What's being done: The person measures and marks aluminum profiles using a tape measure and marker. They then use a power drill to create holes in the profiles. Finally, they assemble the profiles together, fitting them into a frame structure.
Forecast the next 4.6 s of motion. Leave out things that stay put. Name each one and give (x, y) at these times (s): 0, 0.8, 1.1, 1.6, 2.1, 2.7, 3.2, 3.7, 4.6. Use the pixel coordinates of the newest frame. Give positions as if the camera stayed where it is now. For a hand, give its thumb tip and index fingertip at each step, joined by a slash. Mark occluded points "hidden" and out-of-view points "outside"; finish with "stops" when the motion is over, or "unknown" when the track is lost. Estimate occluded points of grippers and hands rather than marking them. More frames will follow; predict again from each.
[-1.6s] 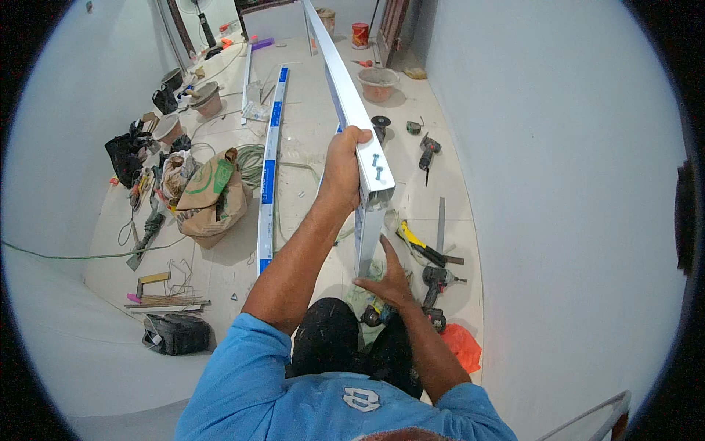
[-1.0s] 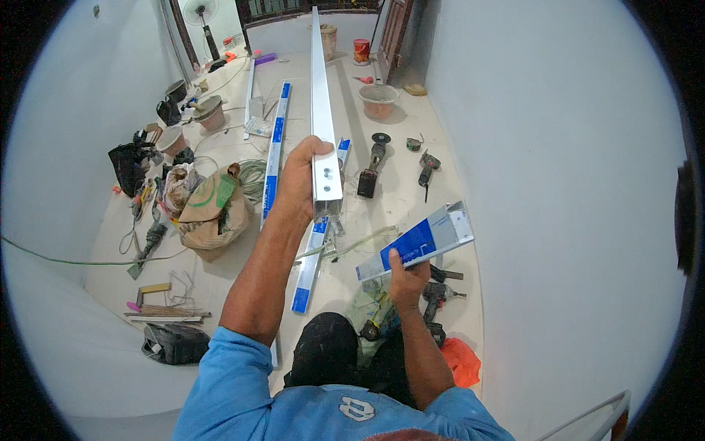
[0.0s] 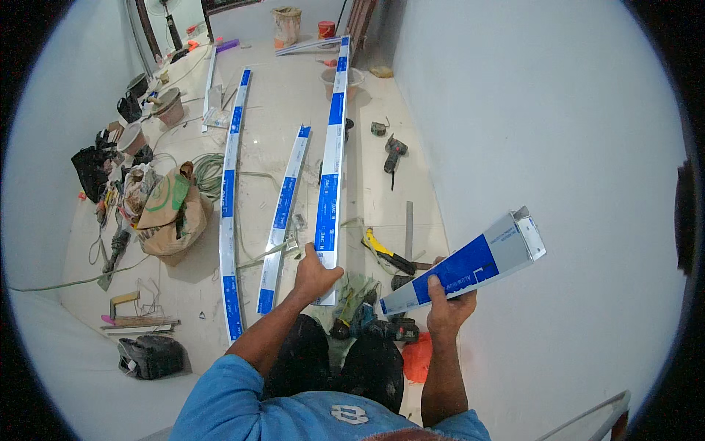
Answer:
long aluminum profile with blue-white film: (334, 149) (343, 174) (339, 162) (349, 202) stops
short aluminum profile with blue-white film: (452, 278) (493, 279) (496, 278) (497, 281) (475, 303) (344, 294) (311, 298) (345, 318) (330, 307)
left hand: (339, 270)/(315, 249) (349, 266)/(328, 261) (349, 262)/(346, 264) (393, 241)/(388, 223) (532, 398)/(611, 351) (246, 229)/(252, 227) (238, 273)/(243, 272) (248, 273)/(251, 271) (243, 270)/(241, 269)
right hand: (434, 281)/(452, 262) (525, 277)/(529, 263) (537, 286)/(536, 270) (517, 317)/(525, 280) (457, 354)/(480, 308) (373, 356)/(384, 341) (327, 362)/(332, 356) (372, 342)/(372, 323) (355, 303)/(354, 286)

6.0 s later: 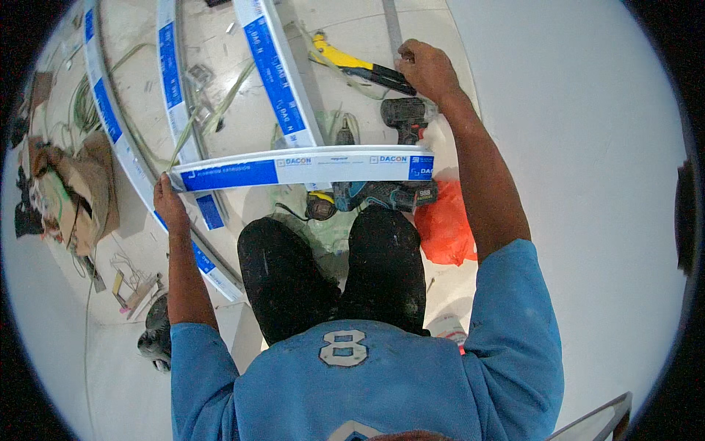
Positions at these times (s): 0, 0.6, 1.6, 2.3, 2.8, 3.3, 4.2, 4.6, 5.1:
short aluminum profile with blue-white film: (300, 166) (292, 143) (292, 143) (292, 143) (277, 135) (258, 112) (305, 92) (249, 68) (256, 64)
yellow and black tape measure: (321, 205) (321, 205) (321, 205) (324, 212) (326, 212) (328, 281) (327, 246) (326, 234) (331, 250)
left hand: (164, 177)/(171, 177) (253, 231)/(252, 230) (286, 181)/(281, 171) (334, 203)/(310, 183) (344, 212)/(319, 194) (342, 280)/(324, 260) (342, 123)/(290, 104) (281, 122)/(247, 101) (286, 111)/(263, 88)
right hand: (401, 63)/(406, 56) (456, 133)/(460, 127) (421, 265)/(431, 268) (426, 225)/(443, 209) (369, 148)/(358, 117) (369, 176)/(380, 132) (327, 202)/(351, 182) (331, 229)/(332, 223) (336, 240)/(337, 232)

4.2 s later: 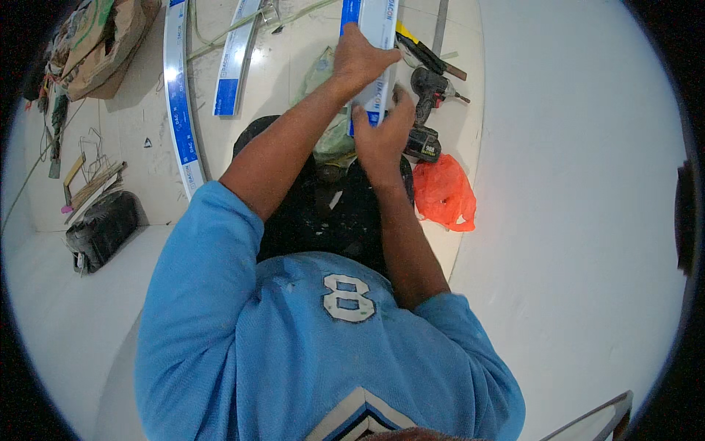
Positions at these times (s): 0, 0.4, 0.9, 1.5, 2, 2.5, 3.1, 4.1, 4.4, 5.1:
short aluminum profile with blue-white film: (377, 28) (325, 5) (330, 6) (335, 7) (346, 2) (351, 1) (347, 20) outside outside outside
yellow and black tape measure: (331, 168) (330, 162) (326, 182) (419, 189) (417, 90) (411, 87) (411, 77) (410, 61) (406, 48) (431, 51)
left hand: (397, 57)/(356, 34) (337, 48)/(312, 26) (342, 44)/(326, 25) (344, 38)/(346, 28) (358, 35)/(361, 28) (368, 32)/(366, 27) (364, 57)/(363, 53) outside outside (389, 10)/(390, 10)
right hand: (361, 110)/(389, 99) (329, 167)/(332, 163) (329, 182)/(333, 175) (407, 205)/(410, 174) (407, 92)/(415, 85) (394, 90)/(403, 81) (396, 84)/(402, 75) (385, 55)/(387, 56) (378, 50)/(379, 46) (413, 54)/(413, 51)

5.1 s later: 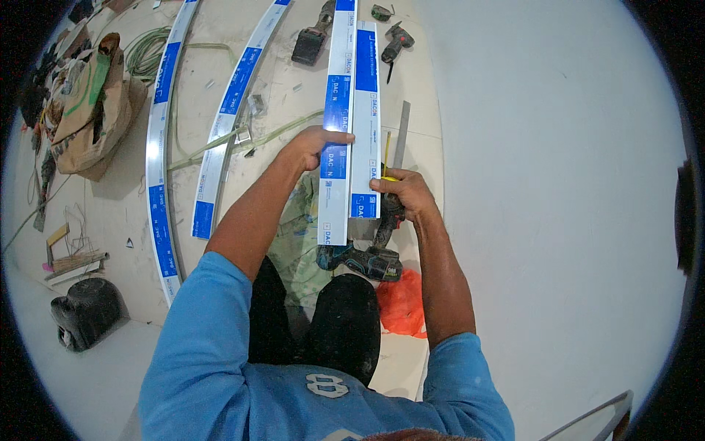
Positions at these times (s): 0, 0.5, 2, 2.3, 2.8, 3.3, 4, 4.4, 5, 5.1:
long aluminum profile with blue-white film: (342, 53) (342, 50) (335, 62) (339, 58) (338, 59) (339, 60) (330, 60) stops
short aluminum profile with blue-white film: (367, 110) (366, 103) (357, 109) (360, 107) (360, 106) (360, 106) (348, 119) (346, 106) stops
yellow and black tape measure: (389, 184) (387, 181) (407, 128) (402, 117) (400, 117) (404, 118) (371, 160) stops
left hand: (352, 137)/(353, 134) (354, 140)/(356, 136) (346, 145)/(347, 141) (346, 142)/(348, 139) (344, 142)/(346, 138) (346, 142)/(348, 139) (332, 145)/(336, 143) (333, 129)/(336, 130) stops
right hand: (373, 186)/(374, 177) (369, 184)/(373, 175) (399, 128)/(404, 126) (396, 116)/(400, 118) (398, 118)/(401, 119) (395, 116)/(402, 118) (352, 154)/(357, 147) stops

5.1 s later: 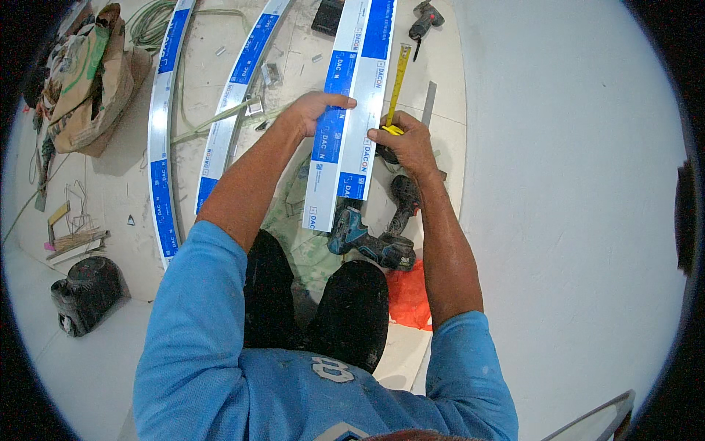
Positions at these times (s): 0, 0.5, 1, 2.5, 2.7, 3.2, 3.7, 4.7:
long aluminum profile with blue-white film: (351, 30) (351, 30) (351, 31) (348, 35) (346, 35) (347, 31) (341, 70) (389, 26)
short aluminum profile with blue-white film: (370, 82) (371, 82) (371, 83) (369, 82) (368, 82) (367, 81) (380, 90) (414, 140)
yellow and black tape measure: (391, 139) (392, 140) (391, 139) (401, 95) (400, 95) (385, 144) (394, 134) (370, 233)
left hand: (354, 104)/(358, 103) (354, 105)/(359, 104) (354, 107)/(356, 104) (353, 106)/(355, 103) (352, 107)/(354, 103) (350, 109)/(353, 106) (345, 103)/(344, 108) (453, 141)/(419, 82)
right hand: (372, 136)/(380, 124) (373, 136)/(381, 125) (372, 136)/(380, 126) (394, 99)/(402, 97) (393, 99)/(400, 97) (360, 139)/(373, 135) (374, 125)/(382, 125) (348, 229)/(365, 218)

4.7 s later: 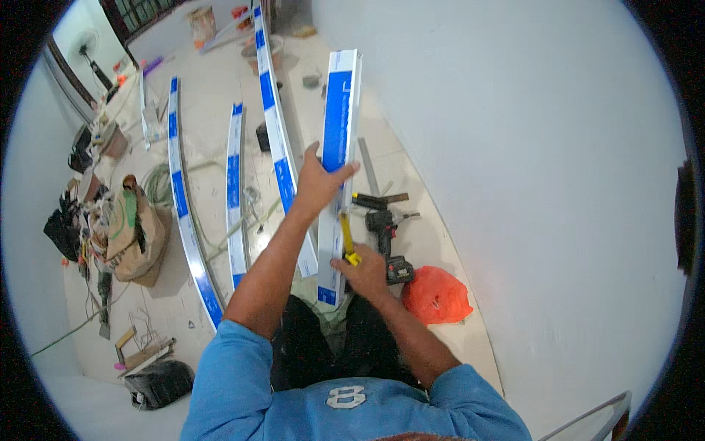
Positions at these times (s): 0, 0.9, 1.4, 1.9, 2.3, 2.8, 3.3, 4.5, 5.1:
long aluminum profile with blue-white film: (275, 130) (275, 130) (275, 130) (275, 130) (275, 130) (275, 141) (285, 126) (298, 145) (297, 148)
short aluminum profile with blue-white film: (336, 182) (335, 186) (313, 219) (292, 240) (223, 228) (224, 237) (225, 278) (227, 273) (213, 277)
yellow and black tape measure: (354, 260) (431, 291) (439, 327) (435, 346) hidden hidden hidden hidden hidden
left hand: (350, 166)/(318, 148) (356, 211)/(317, 151) (318, 174)/(291, 143) (293, 174)/(273, 152) (236, 218)/(237, 188) (235, 253)/(227, 220) (243, 294)/(237, 256) (244, 289)/(239, 253) (230, 292)/(227, 255)
right hand: (334, 263)/(346, 252) (418, 283)/(418, 279) (425, 320)/(432, 314) (423, 343)/(433, 340) (349, 266)/(359, 253) (302, 245)/(305, 241) (319, 206)/(317, 209) (316, 209)/(313, 212) (315, 209)/(312, 213)

